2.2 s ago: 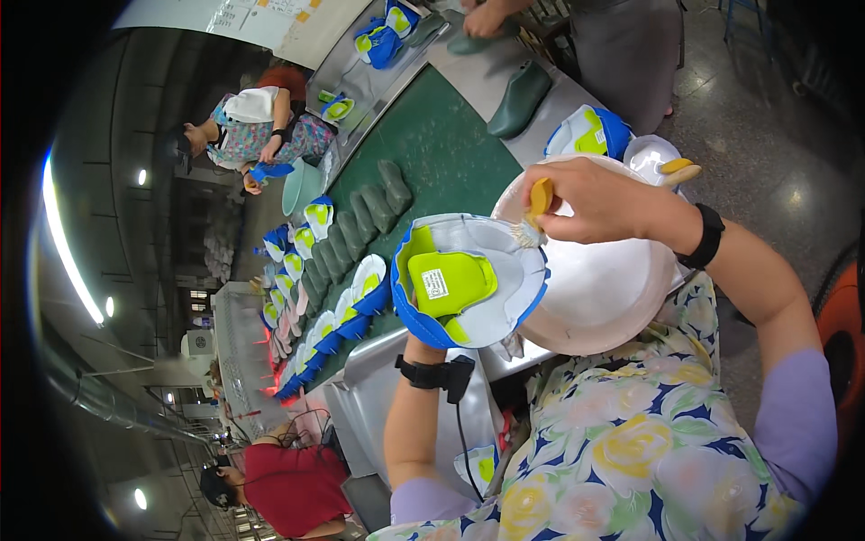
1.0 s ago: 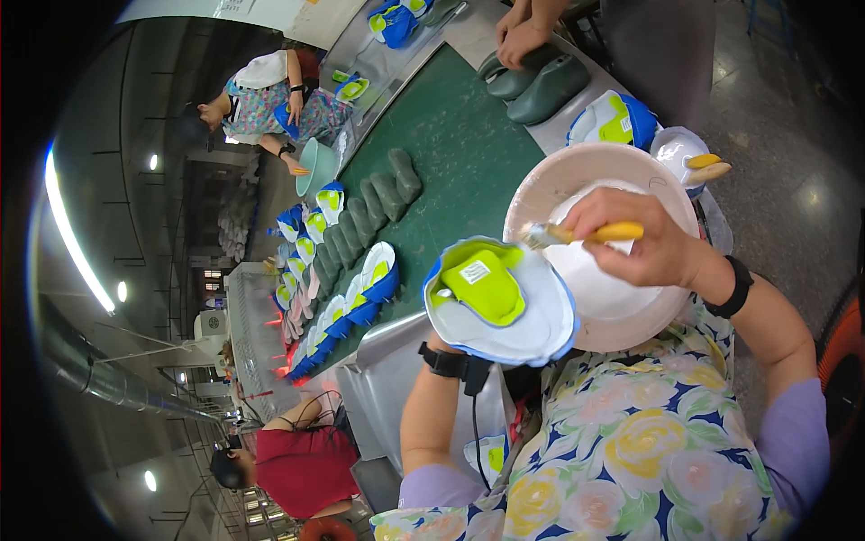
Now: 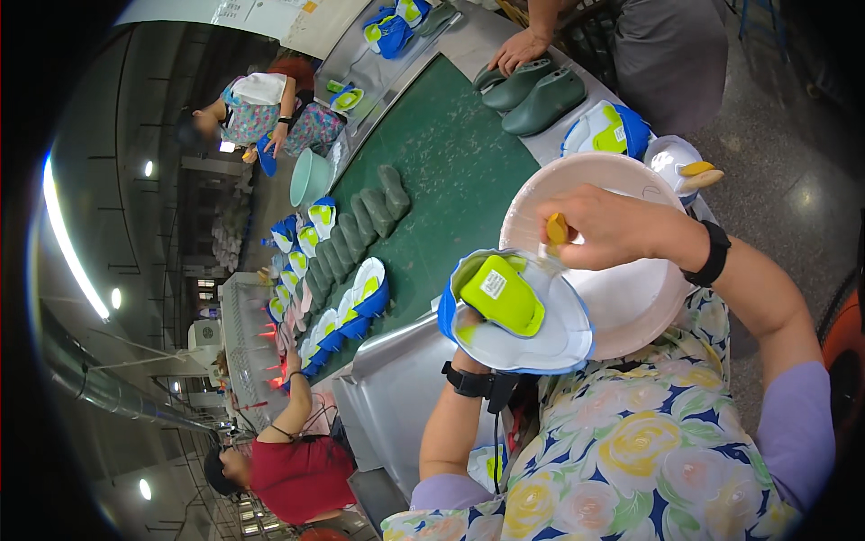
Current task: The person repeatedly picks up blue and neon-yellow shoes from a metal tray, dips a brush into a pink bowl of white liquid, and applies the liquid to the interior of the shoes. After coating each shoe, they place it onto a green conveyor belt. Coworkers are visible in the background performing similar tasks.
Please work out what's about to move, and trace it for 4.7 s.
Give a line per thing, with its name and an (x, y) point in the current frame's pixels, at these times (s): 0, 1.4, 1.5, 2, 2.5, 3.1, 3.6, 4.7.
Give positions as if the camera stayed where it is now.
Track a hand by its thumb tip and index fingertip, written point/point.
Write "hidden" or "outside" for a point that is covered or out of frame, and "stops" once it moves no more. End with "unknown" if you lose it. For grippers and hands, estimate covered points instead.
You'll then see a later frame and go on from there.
yellow-handled brush: (556, 238) (539, 194) (543, 213) (572, 211) (608, 207) (599, 231) (602, 234) (604, 225)
blue and neon-yellow shoe upper: hidden (488, 277) (477, 275) (405, 263) (388, 271) stops
blue and neon-yellow shoe upper: (488, 467) (488, 467) hidden hidden hidden (505, 453) (427, 367) (441, 332)
blue and neon-yellow shoe upper: hidden hidden hidden hidden hidden (460, 520) (492, 522) (415, 396)
right hand: (571, 249)/(556, 241) (548, 197)/(551, 182) (545, 212)/(552, 202) (579, 199)/(580, 193) (614, 191)/(610, 187) (603, 210)/(596, 207) (607, 213)/(601, 210) (608, 226)/(606, 218)

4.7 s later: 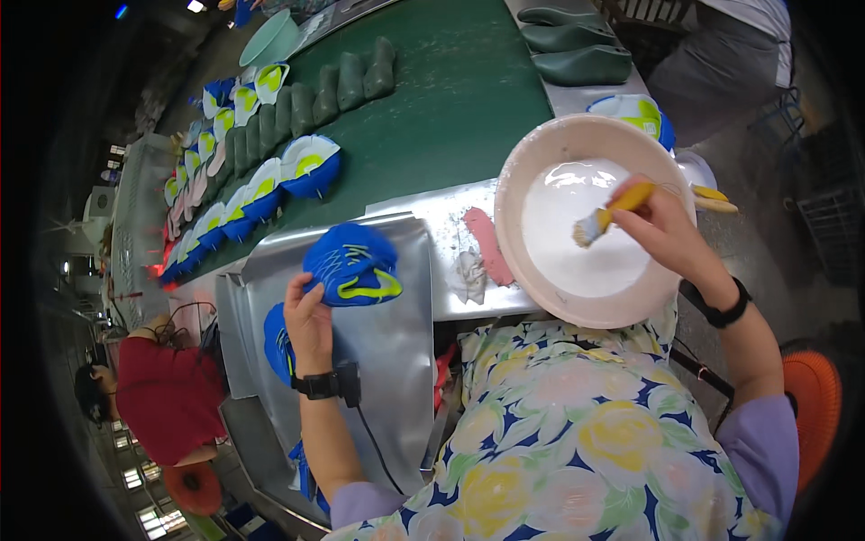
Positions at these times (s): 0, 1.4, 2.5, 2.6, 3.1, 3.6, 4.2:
yellow-handled brush: (612, 212) (641, 124) (649, 191) (621, 236) (611, 151) (570, 186) (596, 179)
blue and neon-yellow shoe upper: (351, 265) (531, 187) (508, 235) (529, 263) (548, 231) (545, 249) (527, 223)
left hand: (323, 287)/(315, 270) (460, 140)/(494, 139) (456, 176)/(486, 171) (487, 197)/(515, 195) (478, 182)/(511, 180) (501, 190)/(532, 192) (452, 172)/(482, 164)
right hand: (618, 215)/(616, 206) (642, 130)/(643, 118) (649, 219)/(663, 199) (623, 259)/(639, 244) (614, 168)/(613, 151) (579, 213)/(580, 190) (606, 204)/(607, 190)

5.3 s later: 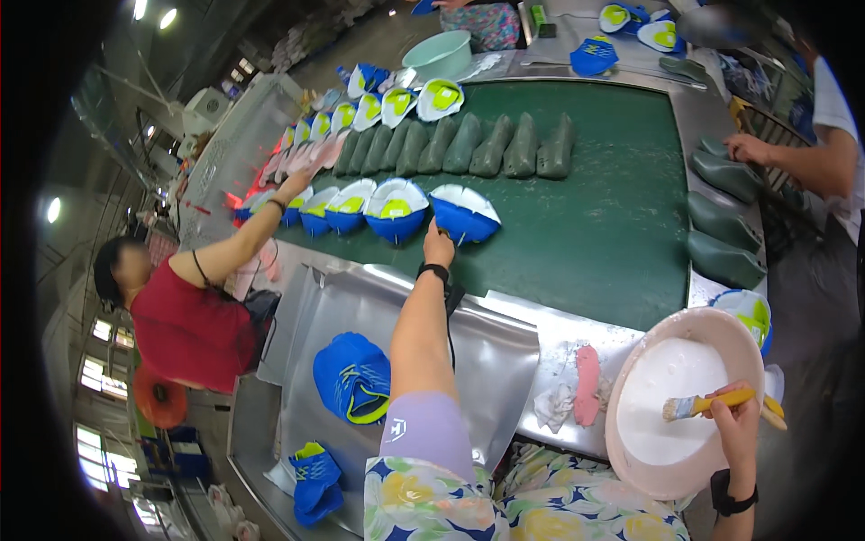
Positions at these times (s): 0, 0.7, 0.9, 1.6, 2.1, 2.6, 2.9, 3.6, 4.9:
yellow-handled brush: (707, 403) (690, 371) (648, 426) (751, 379) (719, 395) (750, 421) (736, 391) (727, 418) (726, 381)
blue and neon-yellow shoe upper: (465, 214) (470, 234) stops
blue and neon-yellow shoe upper: (354, 376) (373, 386) (393, 382) (655, 399) (661, 358) (674, 424) (669, 420) (660, 411) (484, 226)
left hand: (447, 228)/(434, 211) (391, 405)/(415, 386) (365, 357)/(371, 346) (612, 338)/(623, 321) (623, 339)/(615, 294) (635, 371)/(656, 350) unknown
right hand: (718, 403)/(722, 395) (693, 371)/(694, 370) (649, 434)/(649, 424) (748, 388)/(754, 374) (726, 396)/(718, 390) (738, 434)/(754, 420) (725, 406)/(739, 396) (723, 432)/(727, 425) (732, 381)/(733, 376)

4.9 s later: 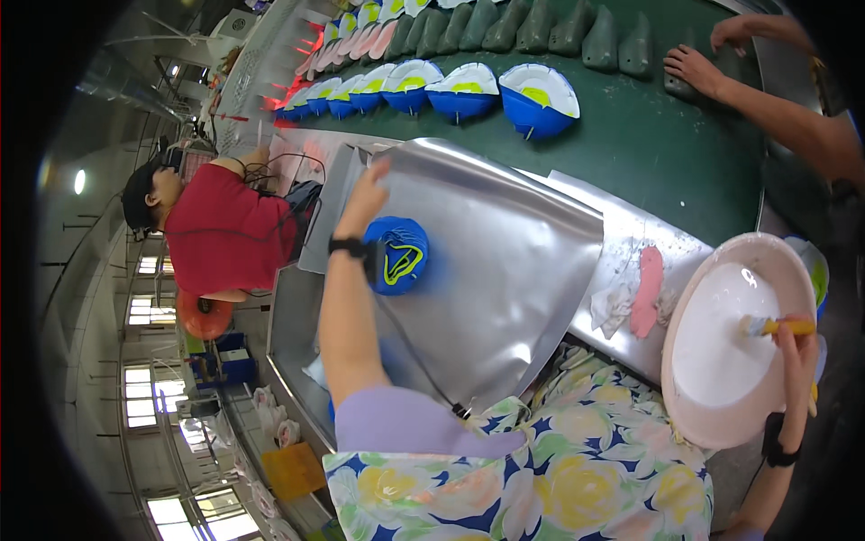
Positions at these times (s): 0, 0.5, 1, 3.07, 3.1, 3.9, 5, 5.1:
yellow-handled brush: (777, 326) (714, 358) (804, 336) (814, 343) (812, 344) (789, 352) (754, 351) (765, 346)
blue and neon-yellow shoe upper: (396, 254) (427, 227) (667, 303) (724, 339) (723, 346) (631, 138) (615, 124) (615, 124)
blue and neon-yellow shoe upper: hidden hidden (526, 236) (526, 236) (526, 236) (526, 236) (548, 257) (592, 285)
left hand: (380, 191)/(386, 158) (409, 230)/(410, 199) (662, 276)/(679, 237) (706, 296)/(722, 261) (707, 299)/(724, 264) (591, 125)/(589, 116) (537, 273)/(518, 244) (539, 266)/(539, 242)
right hand: (783, 329)/(784, 324) (713, 368)/(713, 357) (801, 346)/(808, 330) (803, 362)/(810, 352) (802, 363)/(809, 352) (795, 351)/(798, 349) (747, 360)/(752, 351) (763, 351)/(768, 345)

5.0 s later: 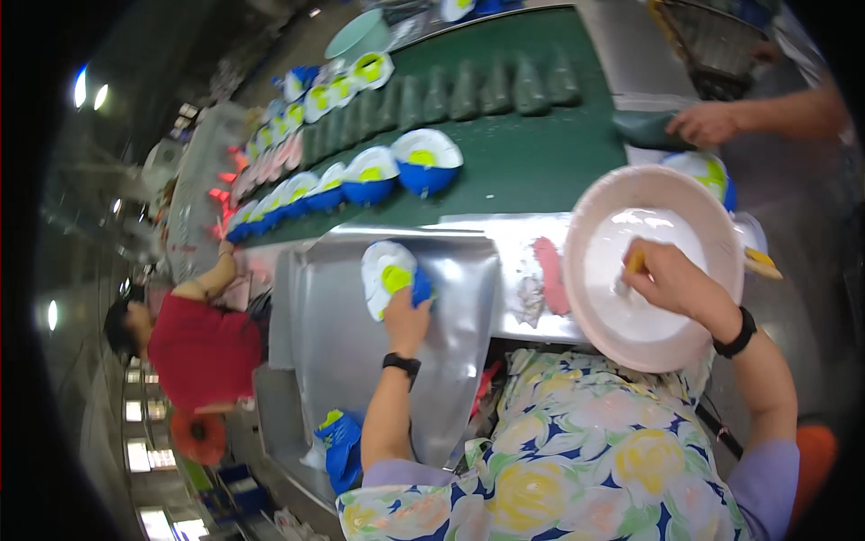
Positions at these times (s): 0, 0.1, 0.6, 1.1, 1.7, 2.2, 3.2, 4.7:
yellow-handled brush: (631, 268) (641, 256) (654, 274) (692, 230) (700, 216) (702, 238) (690, 236) (698, 237)
blue and neon-yellow shoe upper: (395, 280) (410, 282) (443, 308) (501, 262) (607, 217) (576, 193) (588, 293) (479, 169)
left hand: (426, 305)/(405, 289) (409, 295)/(409, 278) (416, 330)/(412, 303) (462, 242)/(472, 220) (560, 194)/(558, 167) (535, 182)/(525, 152) (564, 245)/(589, 247) (464, 177)/(461, 166)
right hand: (627, 279)/(631, 268) (640, 261)/(645, 253) (659, 279)/(660, 271) (697, 235)/(700, 221) (705, 213)/(704, 215) (704, 237)/(699, 236) (687, 251)/(694, 238) (704, 230)/(708, 224)

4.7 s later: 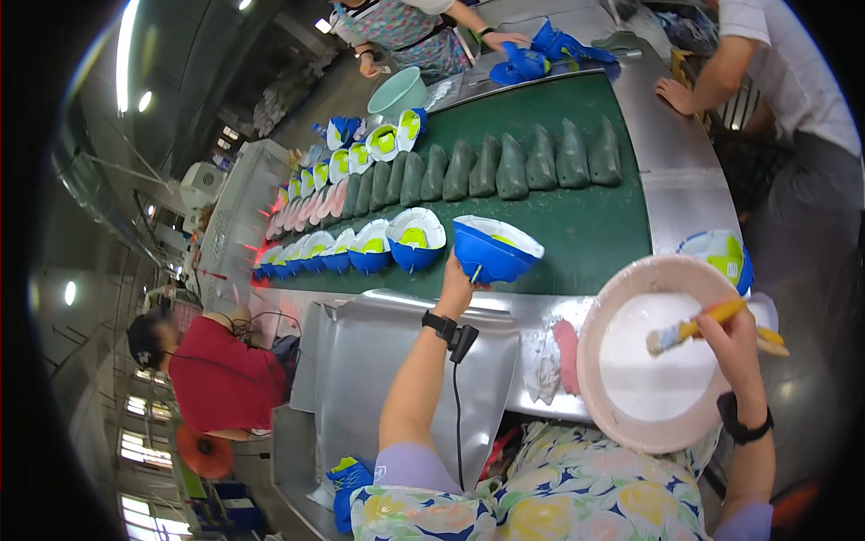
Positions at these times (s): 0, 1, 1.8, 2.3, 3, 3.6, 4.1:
yellow-handled brush: (695, 326) (689, 349) (701, 355) (632, 368) (724, 305) (698, 329) (736, 328)
blue and neon-yellow shoe upper: (495, 250) (451, 242) stops
blue and neon-yellow shoe upper: (350, 492) (364, 489) (390, 399) (444, 397) (686, 345) (690, 321) (673, 355)
left hand: (479, 258)/(478, 246) (348, 488)/(356, 491) (410, 361)/(410, 344) (397, 337)/(393, 316) (600, 296)/(610, 273) (584, 277)/(586, 257) (596, 297)/(607, 285)
right hand: (701, 319)/(707, 312) (700, 337)/(701, 332) (707, 347)/(710, 340) (632, 385)/(633, 374) (723, 313)/(727, 299) (704, 320)/(699, 320) (732, 344)/(743, 328)

